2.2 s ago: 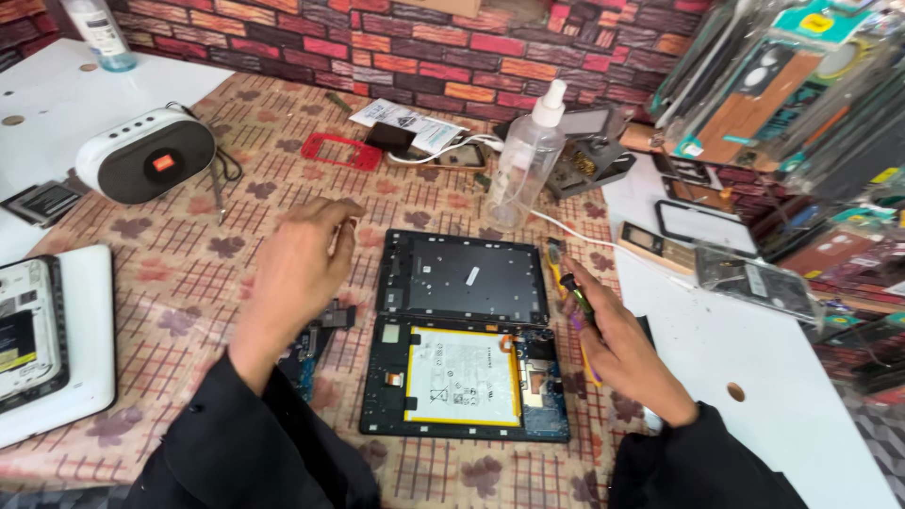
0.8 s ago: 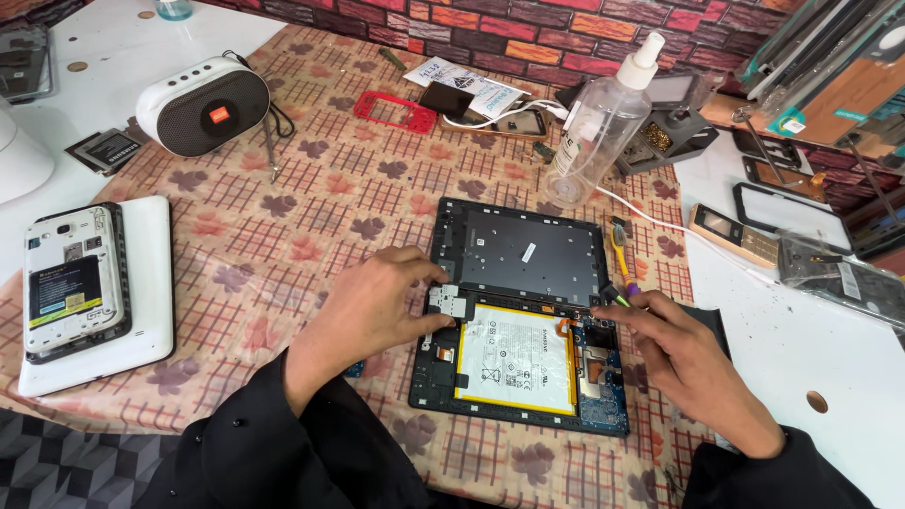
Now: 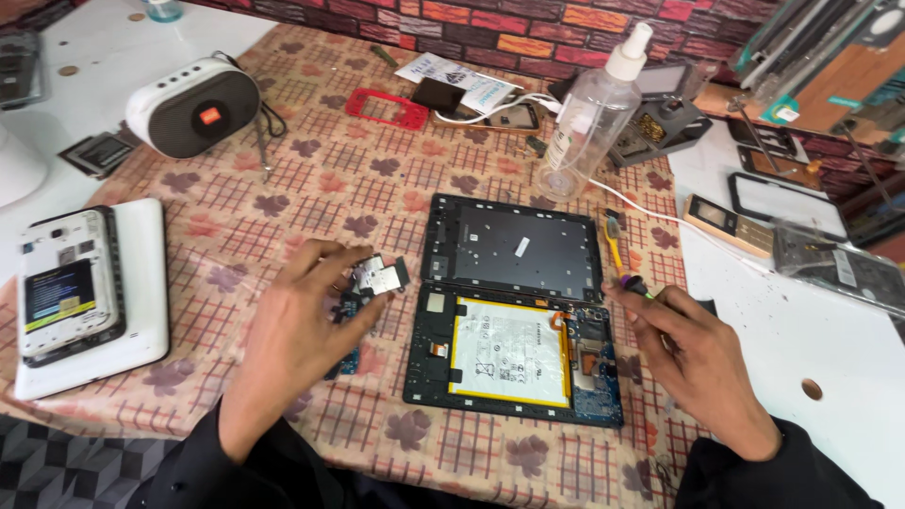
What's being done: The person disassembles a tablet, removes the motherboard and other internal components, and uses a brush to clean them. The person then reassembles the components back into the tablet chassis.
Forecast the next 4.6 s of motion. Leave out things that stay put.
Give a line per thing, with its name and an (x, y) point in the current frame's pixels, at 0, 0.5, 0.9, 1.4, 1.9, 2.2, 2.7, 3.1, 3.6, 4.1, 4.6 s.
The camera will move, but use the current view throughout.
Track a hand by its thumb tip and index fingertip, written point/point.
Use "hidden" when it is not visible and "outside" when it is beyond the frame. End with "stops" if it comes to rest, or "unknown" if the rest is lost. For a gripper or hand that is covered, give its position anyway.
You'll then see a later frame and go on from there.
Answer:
black and green screwdriver: (651, 298) (652, 316) (652, 317) (640, 331) (635, 335) (632, 337) (627, 341) stops
small black module with silver plate: (379, 276) (380, 281) (398, 285) stops
left hand: (379, 303)/(367, 255) (369, 297)/(357, 245) (348, 354)/(326, 302) (376, 354)/(362, 316) (560, 423)/(543, 308) unknown
right hand: (646, 329)/(622, 290) (643, 343)/(617, 309) (638, 343)/(617, 309) (610, 391)/(605, 328) (585, 418)/(587, 337) (581, 419)/(587, 339) (583, 390)/(591, 342) (583, 381)/(579, 335) stops

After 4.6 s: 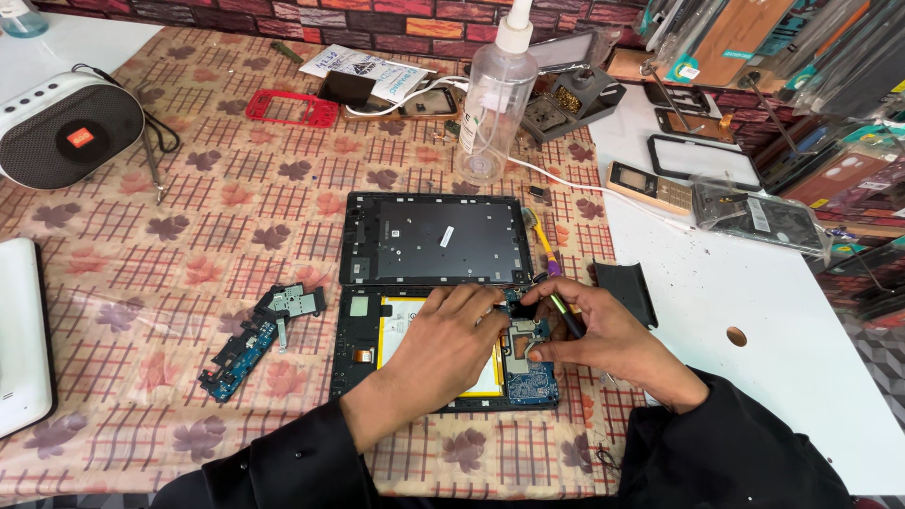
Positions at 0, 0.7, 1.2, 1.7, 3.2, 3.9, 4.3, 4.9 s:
black and green screwdriver: (568, 318) (569, 317) (569, 317) (568, 317) (589, 327) (604, 272) (618, 283) (618, 283)
yellow and purple toothbrush: (553, 267) (553, 267) (553, 267) (553, 267) (553, 267) (553, 267) (560, 277) (683, 449)
blue motherboard with silver shield: (526, 348) (526, 347) (527, 348) (526, 350) (550, 373) (551, 372) (543, 377) (552, 378)
tablet chassis with white battery: (443, 349) (443, 349) (443, 349) (443, 349) (370, 364) stops
left hand: (486, 342)/(499, 323) (494, 338)/(501, 318) (498, 345)/(504, 334) (499, 348)/(511, 330) (440, 398)/(442, 332) (570, 441)/(572, 379) (541, 428)/(548, 304) (559, 443)/(553, 307)
right hand: (531, 361)/(520, 312) (532, 360)/(522, 311) (531, 359)/(521, 312) (532, 361)/(521, 312) (555, 371)/(532, 327) (619, 279)/(587, 235) (566, 310)/(571, 290) (705, 489)/(695, 451)

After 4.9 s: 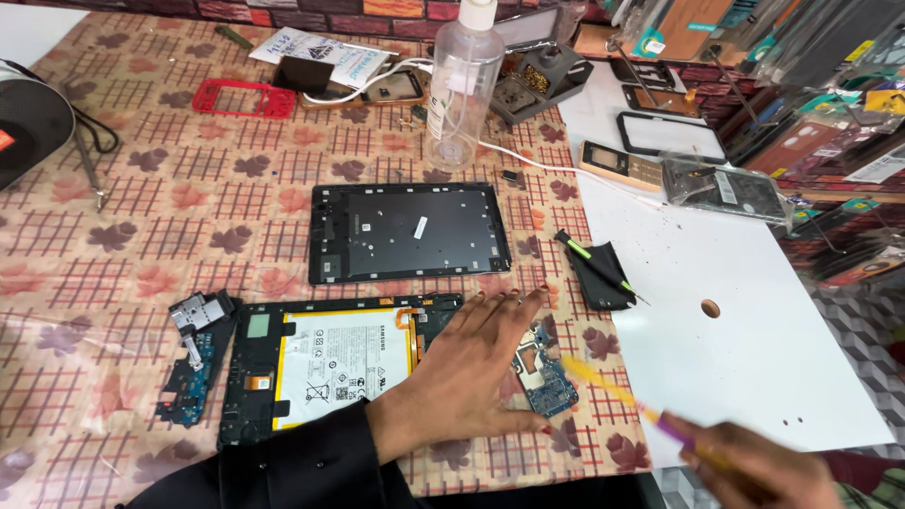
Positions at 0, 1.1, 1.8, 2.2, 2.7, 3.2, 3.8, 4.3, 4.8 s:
yellow and purple toothbrush: (665, 421) (635, 448) (629, 397) (604, 343) (616, 329) (593, 317) (585, 322) (585, 330) (595, 326)
left hand: (546, 426)/(532, 292) (529, 419)/(532, 296) (508, 437)/(532, 292) (505, 430)/(517, 282) stops
right hand: (684, 455)/(674, 420) (653, 489)/(632, 450) (662, 409)/(633, 389) (632, 355)/(605, 335) (636, 347)/(608, 328) (613, 340)/(589, 322) (614, 338)/(585, 316) (619, 338)/(592, 317) (623, 330)/(601, 308)

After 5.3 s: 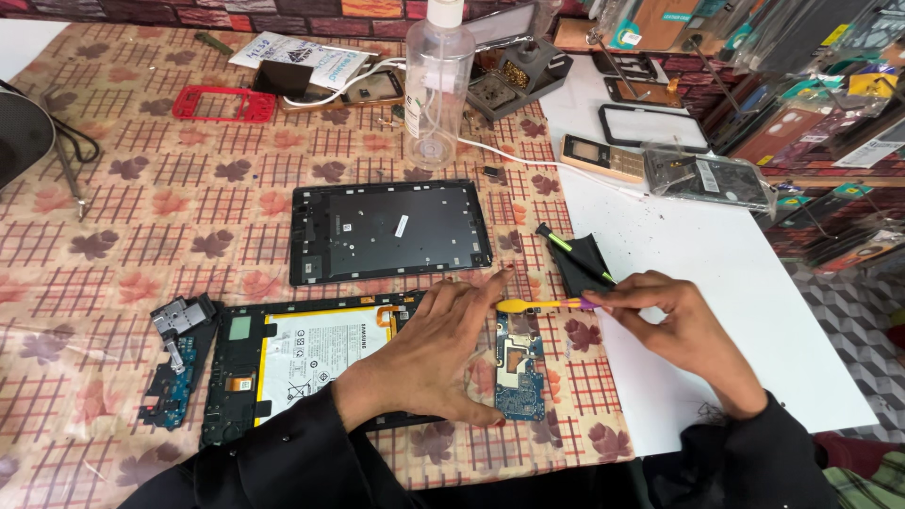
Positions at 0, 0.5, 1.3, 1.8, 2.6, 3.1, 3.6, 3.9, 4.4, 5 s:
yellow and purple toothbrush: (587, 303) (616, 302) (625, 363) (620, 391) (592, 364) (585, 343) (596, 323) (599, 318) (654, 358) (627, 385)
left hand: (495, 425)/(497, 276) (497, 423)/(505, 276) (499, 425)/(518, 294) (498, 427)/(512, 300) (508, 432)/(514, 291) (507, 433)/(505, 282) (506, 434)/(504, 279) (511, 431)/(510, 281) (513, 412)/(518, 310) (493, 305)/(472, 315)
right hand: (617, 316)/(595, 295) (640, 316)/(617, 294) (650, 372)/(624, 353) (651, 394)/(624, 370) (624, 367)/(599, 346) (624, 356)/(597, 332) (633, 344)/(609, 322) (635, 342)/(611, 312) (690, 386)/(670, 355) (660, 404)/(635, 373)

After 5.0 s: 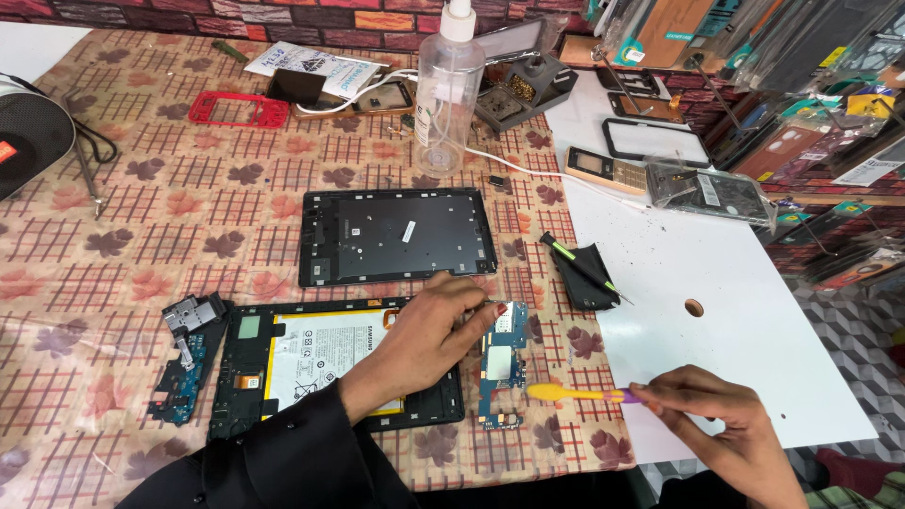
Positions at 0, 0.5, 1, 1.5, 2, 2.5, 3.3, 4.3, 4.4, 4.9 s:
yellow and purple toothbrush: (628, 396) (609, 372) (612, 357) (607, 335) (577, 315) (578, 341) (582, 412) (620, 400) (599, 387) (586, 386)
left hand: (497, 312)/(475, 322) (502, 407)/(500, 306) (502, 410)/(498, 313) (503, 404)/(499, 271) (505, 403)/(496, 264) (499, 427)/(502, 273) (478, 446)/(506, 292) (483, 448)/(513, 295) stops
right hand: (661, 415)/(637, 384) (643, 391)/(622, 365) (646, 374)/(619, 348) (635, 355)/(611, 329) (609, 342)/(583, 314) (617, 362)/(592, 337) (627, 432)/(596, 408) (661, 429)/(635, 394) (643, 416)/(615, 382) (633, 416)/(598, 379)

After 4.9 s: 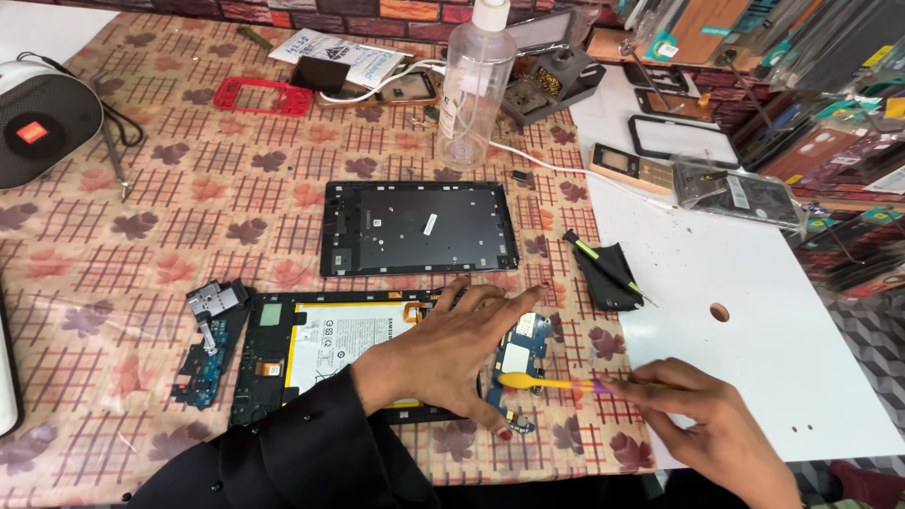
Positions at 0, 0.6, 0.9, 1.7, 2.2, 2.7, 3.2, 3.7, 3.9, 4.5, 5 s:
yellow and purple toothbrush: (600, 386) (628, 369) (624, 384) (597, 332) (652, 337) (657, 323) (601, 395) (624, 382) (617, 367) (659, 403) (629, 379)
blue motherboard with silver shield: (519, 366) (517, 369) (516, 367) (518, 365) (519, 365) (504, 282) (465, 350) (537, 368) (535, 341) (530, 354) (533, 355)
left hand: (500, 446)/(531, 291) (499, 450)/(532, 294) (498, 451)/(527, 294) (498, 447)/(522, 281) (501, 437)/(535, 291) (477, 261)/(500, 273) (504, 286)/(513, 265) (510, 300)/(517, 265) (529, 334)/(527, 274) (522, 421)/(550, 307) (523, 420)/(545, 301)
right hand: (647, 418)/(613, 380) (674, 404)/(647, 372) (659, 400)/(630, 370) (629, 359)/(607, 331) (674, 359)/(659, 330) (677, 343)/(672, 315) (640, 404)/(617, 388) (657, 393)/(637, 369) (656, 385)/(635, 359) (718, 436)/(691, 406) (664, 397)/(645, 375)

